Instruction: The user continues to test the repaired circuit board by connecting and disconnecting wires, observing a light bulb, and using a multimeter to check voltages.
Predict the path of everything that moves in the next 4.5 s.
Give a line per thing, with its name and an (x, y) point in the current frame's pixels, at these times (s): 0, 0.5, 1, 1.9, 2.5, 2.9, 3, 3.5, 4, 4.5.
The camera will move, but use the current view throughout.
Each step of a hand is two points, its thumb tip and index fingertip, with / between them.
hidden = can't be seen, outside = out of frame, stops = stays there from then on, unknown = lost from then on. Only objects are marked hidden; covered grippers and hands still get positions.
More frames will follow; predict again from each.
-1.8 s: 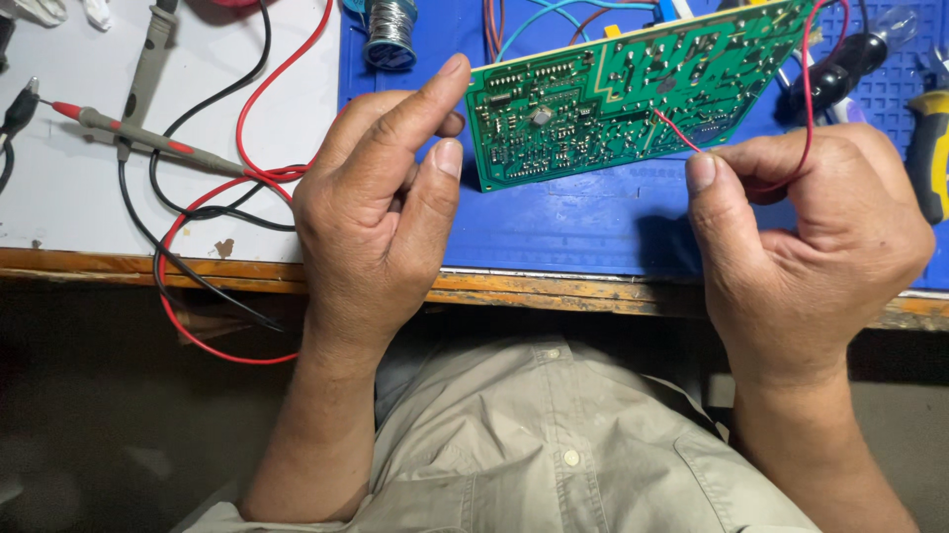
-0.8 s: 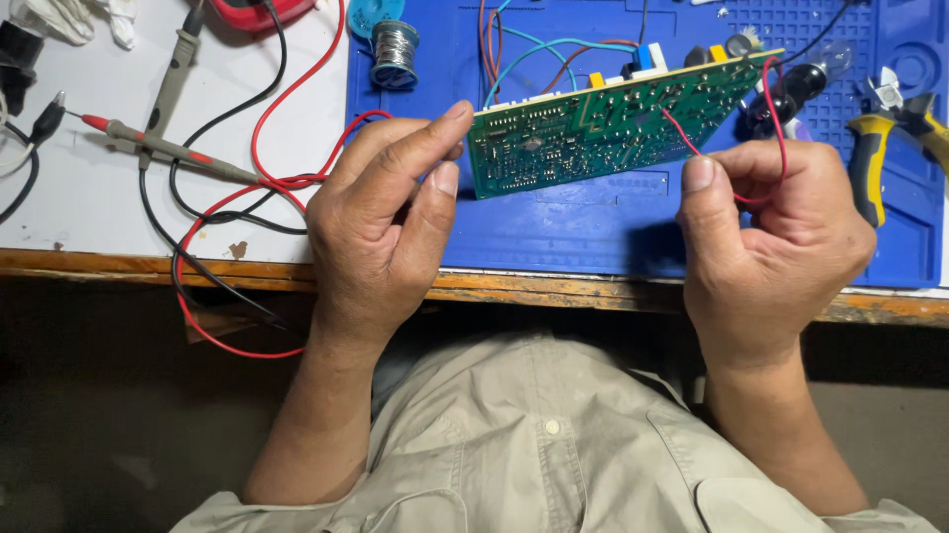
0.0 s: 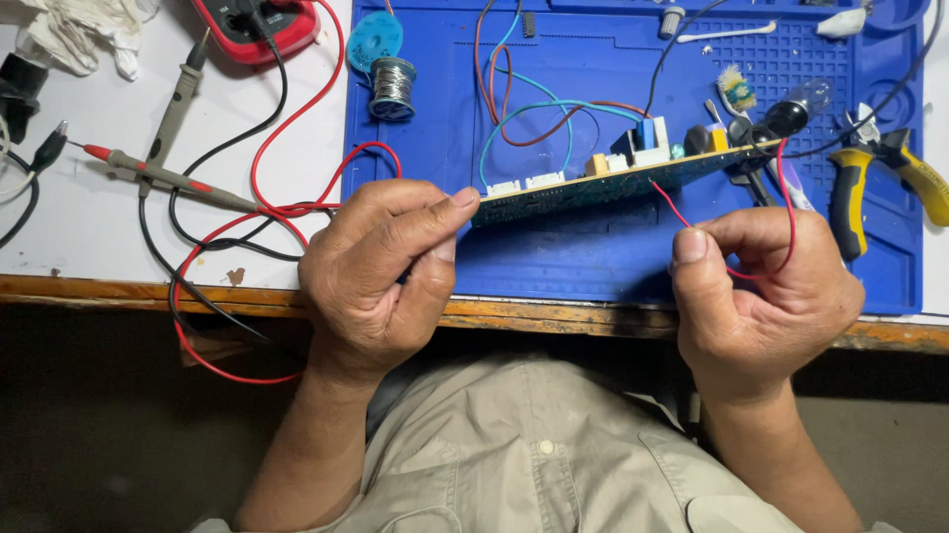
green and white circuit board: (620, 181) (622, 181) (627, 179) (625, 184) (609, 180) (602, 167) (605, 162) (608, 155) stops
thin red bulb wire: (786, 255) (792, 263) (798, 269) (798, 270) (789, 248) (775, 227) (774, 221) (763, 222) (767, 221) (755, 224)
left hand: (440, 229)/(468, 199) (440, 235)/(471, 209) (440, 236)/(472, 213) (439, 238)/(473, 214) (440, 222)/(460, 183) (441, 207)/(454, 159) stops
right hand: (695, 230)/(712, 240) (690, 240)/(709, 251) (692, 242)/(707, 261) (693, 244)/(711, 261) (689, 228)/(708, 237) (681, 206)/(704, 221) (680, 202)/(703, 216) (680, 196)/(693, 212) (680, 196)/(694, 209) (659, 204)/(672, 210)

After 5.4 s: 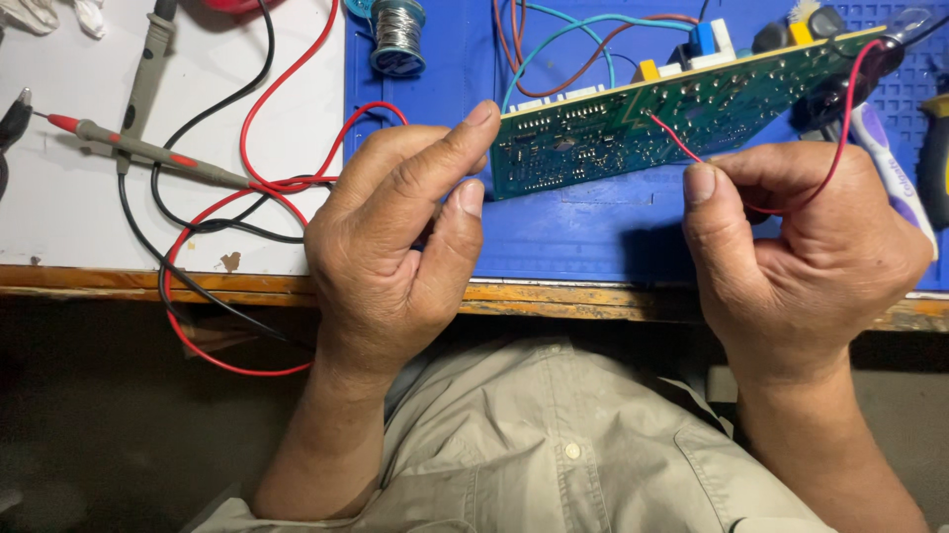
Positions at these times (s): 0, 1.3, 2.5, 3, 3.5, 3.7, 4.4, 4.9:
thin red bulb wire: (824, 181) (840, 175) (812, 186) (796, 192) (788, 189) (799, 194) (891, 197) (887, 200)
right hand: (709, 158)/(726, 169) (713, 149)/(726, 169) (698, 167)/(706, 191) (688, 170)/(696, 189) (683, 175)/(691, 191) (695, 177)/(704, 191) (849, 143)/(862, 160) (849, 137)/(862, 156)

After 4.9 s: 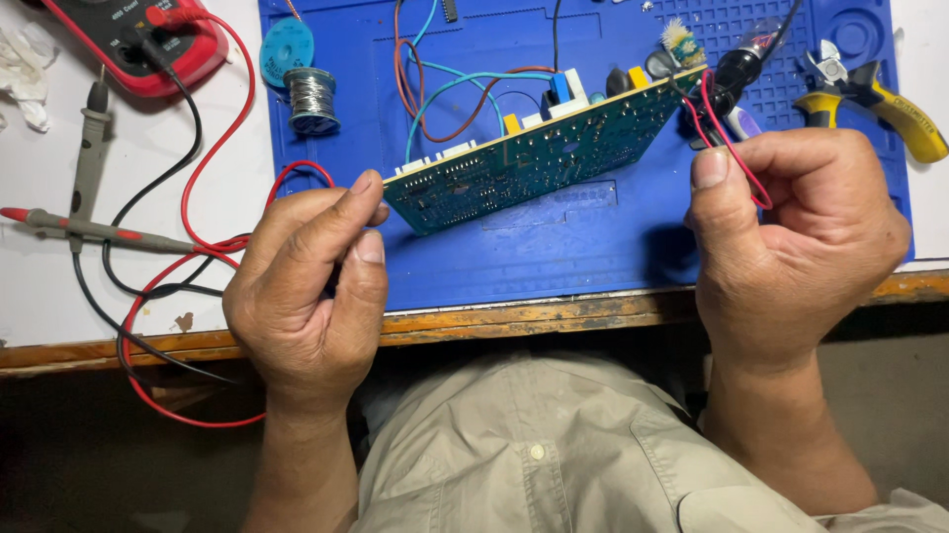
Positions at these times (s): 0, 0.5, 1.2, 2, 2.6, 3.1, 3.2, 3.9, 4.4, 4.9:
green and white circuit board: (540, 158) (539, 158) (541, 157) (539, 158) (540, 158) (540, 158) (539, 159) (540, 159) (540, 158) (553, 177)
thin red bulb wire: (762, 197) (762, 198) (756, 196) (751, 201) (746, 203) (740, 202) (738, 203) (756, 195) (756, 199) (916, 194)
left hand: (365, 232)/(368, 184) (363, 231)/(371, 183) (364, 231)/(370, 184) (363, 231)/(369, 184) (365, 230)/(370, 184) (364, 231)/(370, 185) (365, 231)/(370, 184) (364, 230)/(372, 184) (365, 231)/(370, 185) (380, 253)/(385, 225)
right hand: (720, 145)/(738, 159) (716, 149)/(734, 167) (717, 148)/(728, 163) (710, 151)/(724, 166) (704, 154)/(717, 171) (698, 154)/(712, 174) (698, 156)/(709, 175) (717, 148)/(730, 162) (718, 151)/(733, 164) (885, 168)/(879, 193)

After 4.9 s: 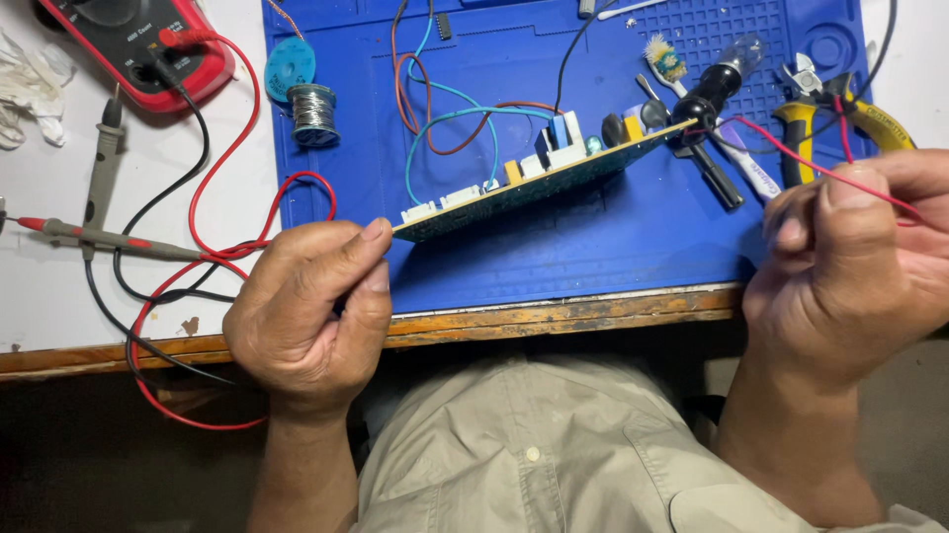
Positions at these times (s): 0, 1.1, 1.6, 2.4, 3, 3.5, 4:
green and white circuit board: (537, 184) (540, 218) (533, 199) (510, 155) (516, 157) (512, 154) (511, 151)
thin red bulb wire: (882, 197) (899, 221) (900, 211) (856, 189) (851, 193) stops
left hand: (373, 258)/(377, 231) (387, 285)/(406, 280) (394, 271)/(395, 252) (370, 219)/(353, 162) (360, 221)/(352, 176) (368, 220)/(350, 166) (370, 219)/(351, 158)
right hand: (851, 173)/(849, 196) (888, 174)/(887, 207) (884, 174)/(877, 207) (841, 196)/(827, 237) (845, 199)/(813, 249) (834, 201)/(820, 246) (834, 201)/(819, 252)

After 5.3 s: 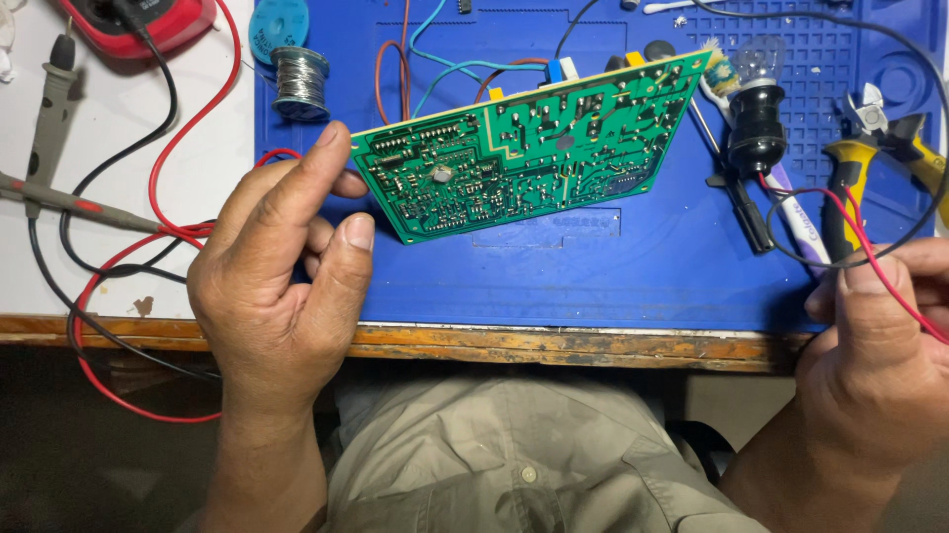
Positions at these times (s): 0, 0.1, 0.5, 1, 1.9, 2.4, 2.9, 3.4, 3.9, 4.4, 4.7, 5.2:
green and white circuit board: (526, 155) (527, 156) (527, 158) (535, 169) (565, 256) (541, 255) (540, 233) stops
thin red bulb wire: (893, 289) (892, 289) (892, 291) (892, 295) (891, 335) (854, 348) (822, 340) (770, 306) (782, 381) (773, 399) (769, 406) (761, 400)
left hand: (356, 215)/(339, 142) (356, 215)/(338, 141) (353, 215)/(338, 144) (343, 224)/(338, 171) (387, 309)/(373, 309) (396, 310)/(403, 314) (394, 295)/(394, 298) (453, 390)/(441, 385) (387, 327)/(380, 328) (392, 299)/(389, 304) stops
right hand: (874, 254)/(859, 275) (875, 256)/(863, 276) (874, 257)/(860, 279) (873, 263)/(852, 283) (889, 248)/(886, 259) (880, 253)/(870, 260) (842, 235)/(854, 240) (786, 188)/(804, 202) (785, 312)/(808, 329) (707, 378)/(722, 387) (693, 361)/(720, 376) (686, 350)/(711, 360)

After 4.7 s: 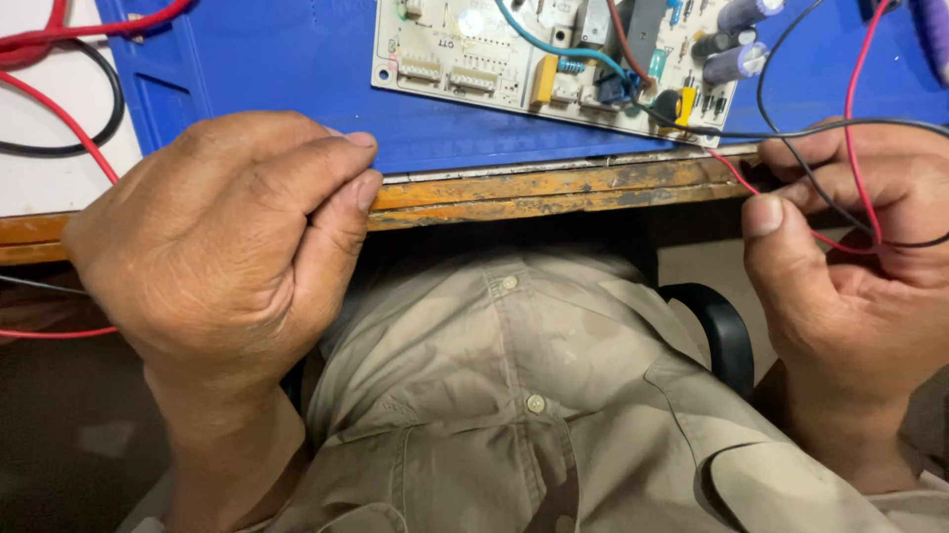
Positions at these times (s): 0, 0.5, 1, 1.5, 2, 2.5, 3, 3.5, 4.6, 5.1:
thin red bulb wire: (872, 222) (866, 215) (856, 213) (846, 209) (836, 209) (897, 206) (825, 184) (809, 172) (854, 68) (804, 41)
left hand: (365, 136)/(362, 147) (366, 139)/(361, 151) (364, 140)/(356, 151) (366, 141)/(358, 152) (370, 146)/(364, 156) (364, 150)/(360, 159) (364, 157)/(363, 159) (351, 156)/(356, 164) (354, 149)/(358, 151) (345, 146)/(347, 156)
right hand: (765, 187)/(801, 200) (761, 172)/(791, 181) (756, 167)/(790, 184) (740, 165)/(762, 186) (739, 165)/(764, 183) (763, 203)/(778, 213) (661, 209)/(678, 229) (644, 187)/(659, 221) (713, 129)/(757, 167) (695, 117)/(748, 150)

